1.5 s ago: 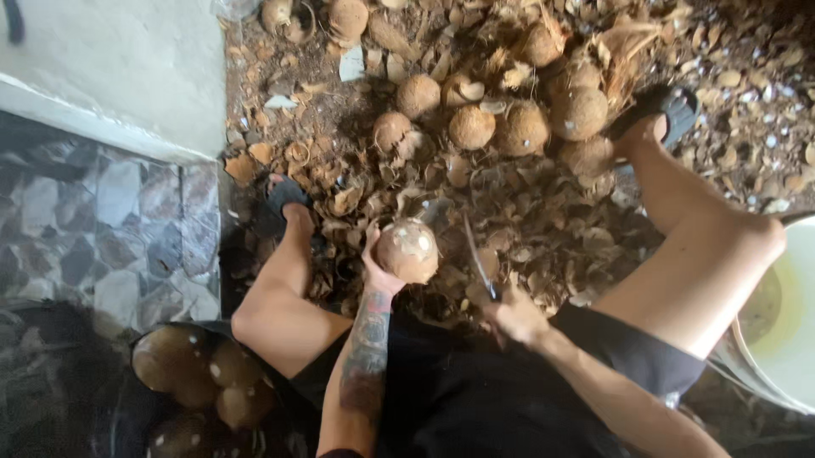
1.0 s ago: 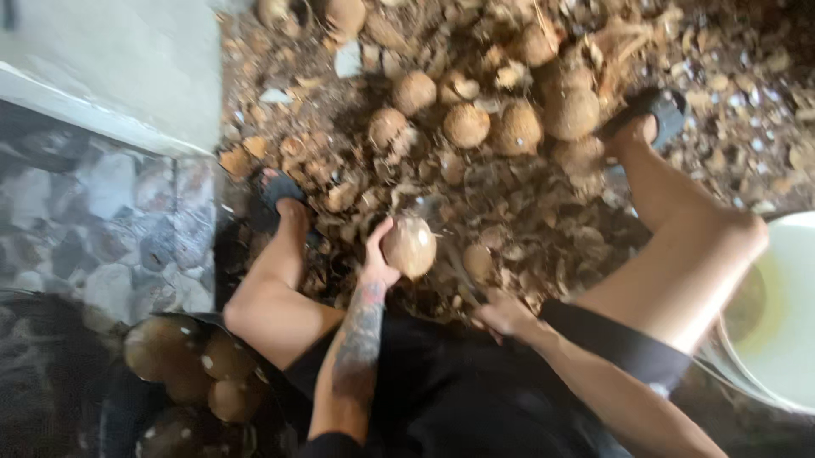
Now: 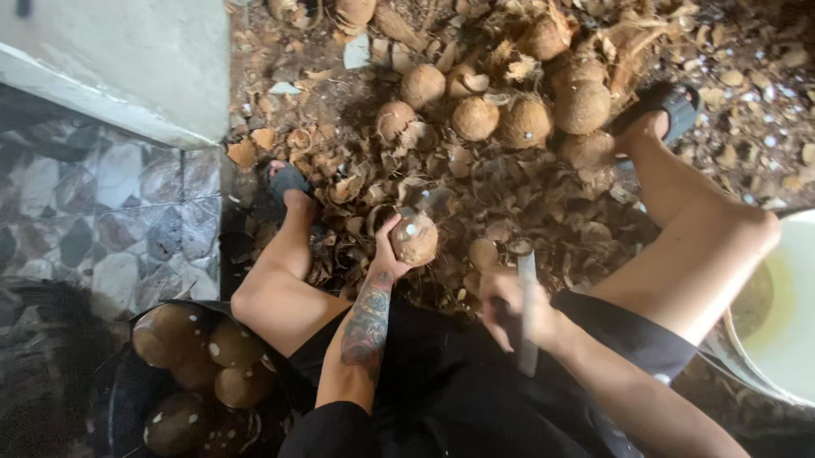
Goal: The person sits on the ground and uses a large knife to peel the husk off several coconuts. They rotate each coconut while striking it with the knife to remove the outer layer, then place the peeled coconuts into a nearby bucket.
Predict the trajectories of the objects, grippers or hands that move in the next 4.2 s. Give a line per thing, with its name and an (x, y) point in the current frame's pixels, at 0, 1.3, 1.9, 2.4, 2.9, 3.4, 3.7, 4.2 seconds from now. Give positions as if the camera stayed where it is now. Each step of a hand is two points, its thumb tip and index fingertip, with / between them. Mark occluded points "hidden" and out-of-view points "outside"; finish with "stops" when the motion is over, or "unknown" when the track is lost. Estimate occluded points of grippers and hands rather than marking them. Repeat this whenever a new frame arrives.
large curved knife: (526, 312) (475, 271) (474, 270) (597, 348) (445, 263) (548, 195) (479, 254) (578, 325)
white-spotted coconut: (414, 238) (418, 224) (421, 222) (424, 238) (420, 229) stops
left hand: (402, 218)/(417, 225) (400, 213)/(409, 213) (403, 215)/(420, 213) (408, 218)/(430, 221) (402, 215)/(416, 212) (393, 218)/(402, 214) (399, 212)/(407, 210) (413, 218)/(415, 207)
right hand: (479, 312)/(480, 287) (508, 329)/(509, 330) (476, 301)/(474, 279) (491, 313)/(489, 306) (471, 325)/(466, 300) (488, 271)/(498, 277) (481, 295)/(485, 300) (498, 295)/(507, 315)

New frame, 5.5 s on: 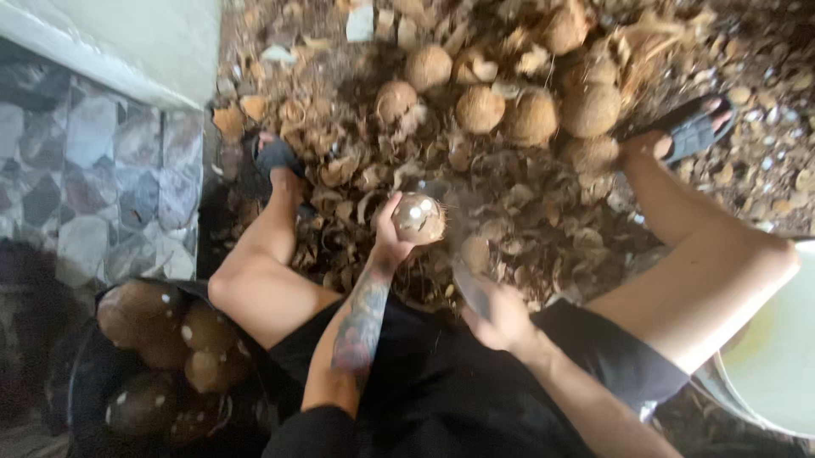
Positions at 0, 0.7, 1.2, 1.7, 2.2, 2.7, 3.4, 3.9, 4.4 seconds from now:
large curved knife: (469, 277) (451, 275) (434, 269) (556, 335) (460, 278) (460, 291) (454, 260) (521, 228) (495, 253)
white-spotted coconut: (418, 219) (423, 212) (419, 216) (419, 225) (424, 223) (431, 234) (427, 218) (422, 214) (416, 225)
left hand: (403, 202)/(418, 204) (392, 204)/(423, 195) (394, 199)/(420, 199) (404, 205)/(424, 213) (405, 203)/(427, 205) (421, 210)/(433, 210) (417, 200)/(428, 199) (404, 198)/(418, 198) (398, 201)/(409, 201)
right hand: (467, 322)/(489, 322) (431, 343)/(441, 335) (445, 333)/(453, 334) (467, 327)/(482, 340) (464, 347)/(469, 357) (462, 356)/(468, 363) (467, 319)/(479, 342) (473, 312)/(484, 309) (494, 304)/(494, 320)

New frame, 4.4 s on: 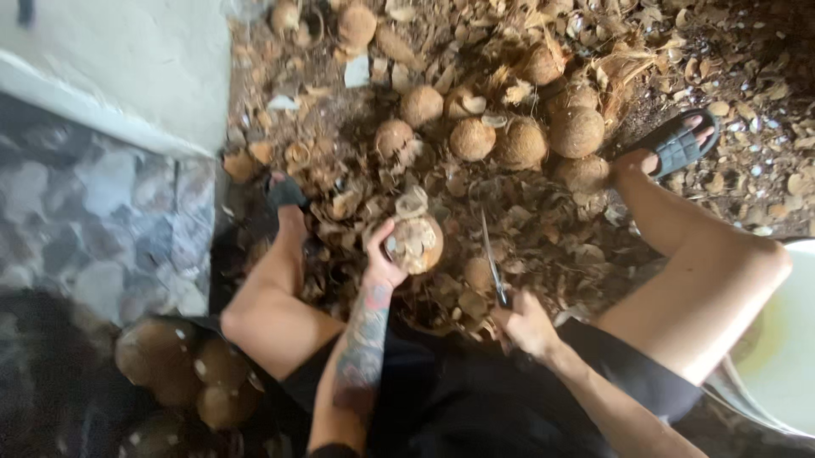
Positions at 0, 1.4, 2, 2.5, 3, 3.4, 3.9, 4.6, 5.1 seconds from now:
large curved knife: (493, 267) (555, 283) (537, 258) (495, 248) (482, 267) (450, 286) (517, 294) (482, 302) (460, 272)
left hand: (397, 222)/(407, 222) (410, 227)/(417, 234) (405, 222)/(412, 229) (396, 225)/(411, 225) (398, 231)/(412, 230) (400, 234)/(416, 243) (407, 229)/(423, 238) (404, 227)/(416, 228) (403, 222)/(413, 229)
right hand: (494, 318)/(496, 334) (497, 346)/(496, 354) (495, 325)/(493, 332) (488, 313)/(500, 318) (476, 319)/(478, 336) (474, 343)/(484, 348) (491, 340)/(491, 326) (477, 325)/(481, 342) (498, 386)/(521, 394)

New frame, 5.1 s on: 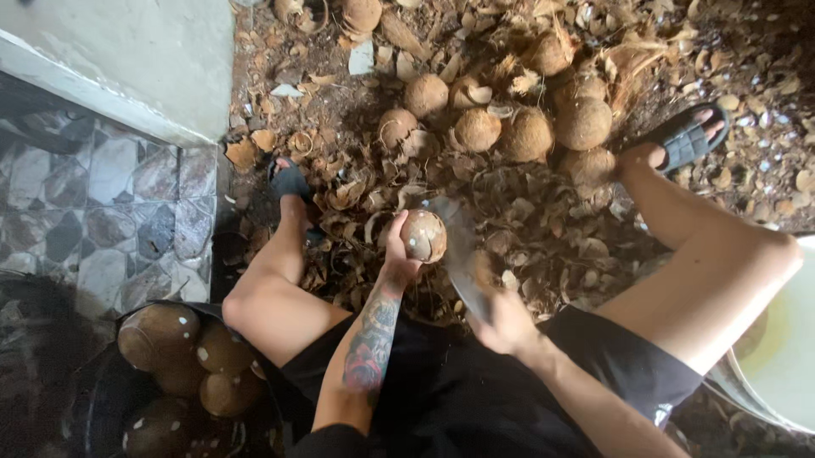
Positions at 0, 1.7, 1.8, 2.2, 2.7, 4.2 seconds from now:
large curved knife: (465, 267) (456, 268) (482, 259) (452, 275) (498, 257) (479, 265)
left hand: (408, 219)/(418, 226) (391, 224)/(404, 224) (381, 227)/(391, 229) (397, 223)/(396, 223) (401, 227)/(411, 229) (400, 220)/(425, 213)
right hand: (504, 380)/(527, 388) (485, 328)/(491, 335) (469, 328)/(476, 333) (477, 335)/(478, 304) (482, 322)/(489, 311) (470, 313)/(490, 334)

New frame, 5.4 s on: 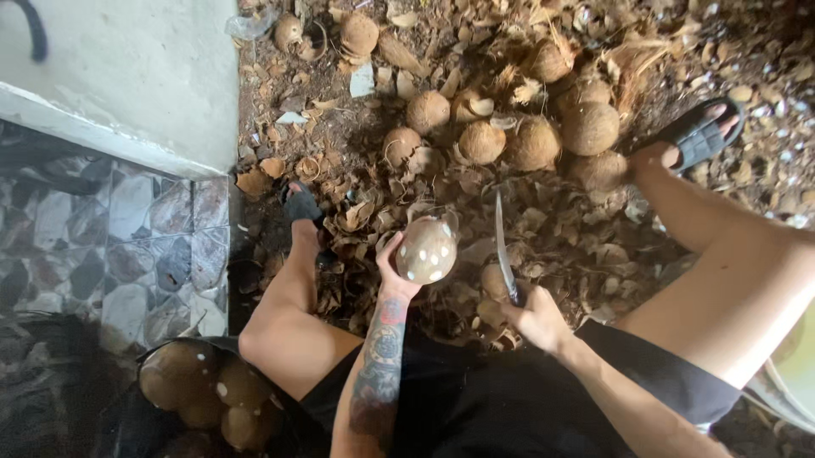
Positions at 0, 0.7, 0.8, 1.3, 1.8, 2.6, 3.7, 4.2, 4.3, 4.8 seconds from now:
large curved knife: (504, 257) (485, 261) (489, 292) (490, 264) (486, 260) (491, 292) (498, 234) (495, 212) (495, 216) (489, 222)
white-spotted coconut: (425, 251) (420, 250) (429, 257) (446, 266) (428, 251) (432, 260) (416, 253) (429, 255) (430, 259) (398, 233)
left hand: (406, 226)/(417, 226) (400, 235)/(427, 225) (411, 238)/(429, 238) (429, 239)/(443, 248) (404, 239)/(427, 231) (408, 238)/(425, 238) (388, 235)/(420, 229) (413, 239)/(420, 242) (412, 238)/(421, 243) (345, 226)/(380, 215)
right hand: (504, 313)/(511, 319) (494, 331)/(501, 327) (495, 347)/(502, 334) (491, 317)/(497, 319) (501, 323)/(516, 330) (499, 340)/(497, 318) (496, 283)/(503, 276) (503, 266)/(508, 243) (497, 260)/(505, 240) (422, 236)/(418, 213)

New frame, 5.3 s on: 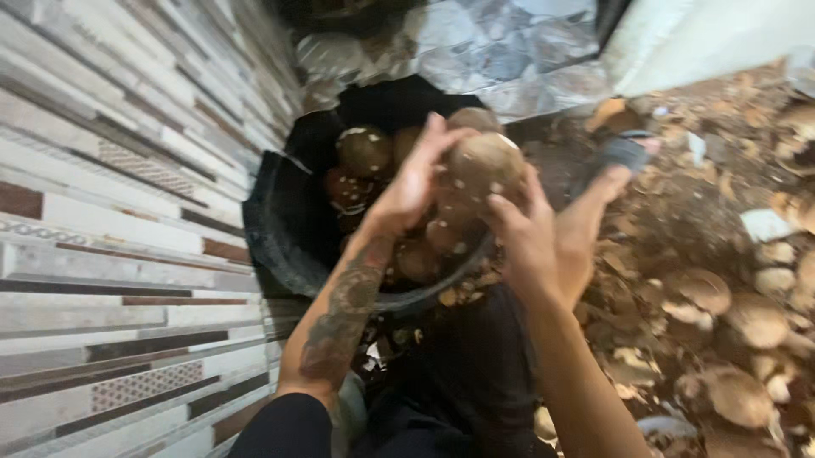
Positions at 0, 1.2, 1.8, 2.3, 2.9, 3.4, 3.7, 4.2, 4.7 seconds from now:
large curved knife: (662, 426) (662, 426) (662, 426) (630, 437) outside outside (645, 447) outside outside
white-spotted coconut: (484, 172) hidden (397, 121) stops
brown coconut with husk tuft: (697, 293) (697, 293) (697, 293) (693, 301) (685, 288) (611, 354) (602, 364) (598, 403) (616, 419)
left hand: (450, 131)/(483, 135) (469, 49)/(470, 31) (704, 287)/(695, 285) (707, 327)/(712, 292) (715, 292)/(706, 284) (651, 345)/(614, 331) (648, 362)/(621, 346) (596, 423)/(619, 396) (637, 404)/(622, 408)
right hand: (503, 195)/(580, 163) (566, 209)/(590, 161) outside/(611, 455) (547, 440)/(562, 446) (600, 455)/outside outside (567, 432)/(555, 440) (638, 441)/(647, 450) outside

